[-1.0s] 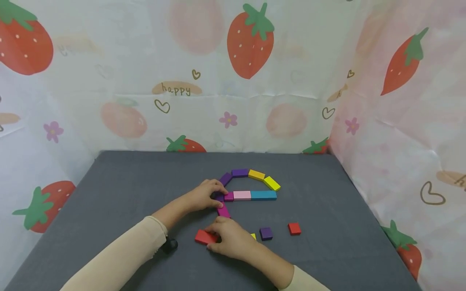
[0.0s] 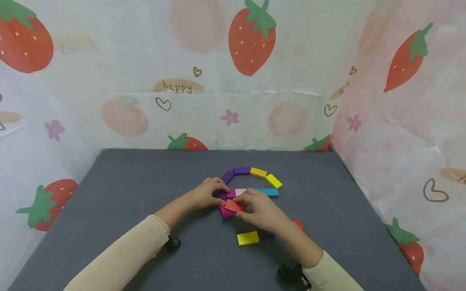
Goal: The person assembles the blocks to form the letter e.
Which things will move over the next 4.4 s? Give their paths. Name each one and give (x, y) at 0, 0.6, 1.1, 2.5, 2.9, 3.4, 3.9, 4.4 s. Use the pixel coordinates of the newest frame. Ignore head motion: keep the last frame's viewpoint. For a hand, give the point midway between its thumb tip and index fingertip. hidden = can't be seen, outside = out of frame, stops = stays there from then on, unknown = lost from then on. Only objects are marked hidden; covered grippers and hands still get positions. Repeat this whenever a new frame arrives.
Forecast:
long red block: (236, 207) (244, 216) (242, 220) (239, 223) stops
left hand: (225, 194) (225, 194) (225, 194) (225, 193) (225, 194) (225, 192) (229, 205) (231, 216)
right hand: (231, 205) (238, 212) (236, 217) (233, 221) (233, 221) (233, 220) (235, 217) (241, 215)

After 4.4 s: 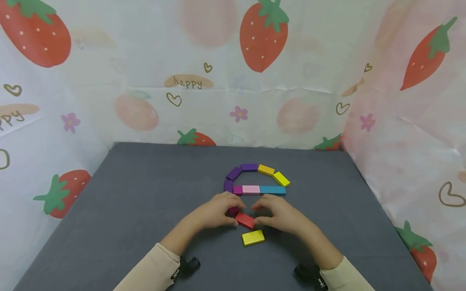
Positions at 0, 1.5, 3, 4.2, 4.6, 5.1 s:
long yellow block: (253, 238) (252, 238) (262, 221) (267, 220) stops
right hand: (248, 211) (250, 233) (259, 217) (263, 216) stops

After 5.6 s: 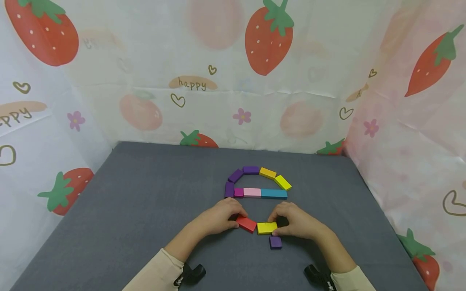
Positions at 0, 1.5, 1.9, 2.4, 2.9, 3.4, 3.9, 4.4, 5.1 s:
small purple square block: (275, 242) (276, 243) (276, 243) (276, 243) (276, 243) (276, 243) (276, 243) (280, 237) (284, 226)
left hand: (239, 216) (248, 218) (257, 219) (263, 222) stops
right hand: (263, 223) (263, 218) (270, 218) (276, 224) (273, 232) (271, 236) (270, 237) (274, 231) (277, 221)

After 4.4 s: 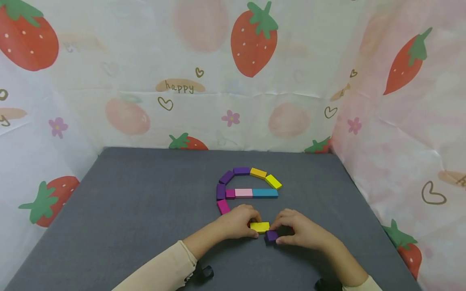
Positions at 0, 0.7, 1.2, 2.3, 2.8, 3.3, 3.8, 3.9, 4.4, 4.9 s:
small purple square block: (272, 236) (276, 225) stops
small red square block: hidden hidden hidden hidden (294, 226) (295, 226) (295, 226) (295, 226) (289, 225) (285, 226)
right hand: (266, 231) (269, 220) (267, 222) (275, 215) (285, 216) (285, 221) (285, 222) (284, 222) (279, 221) (275, 222)

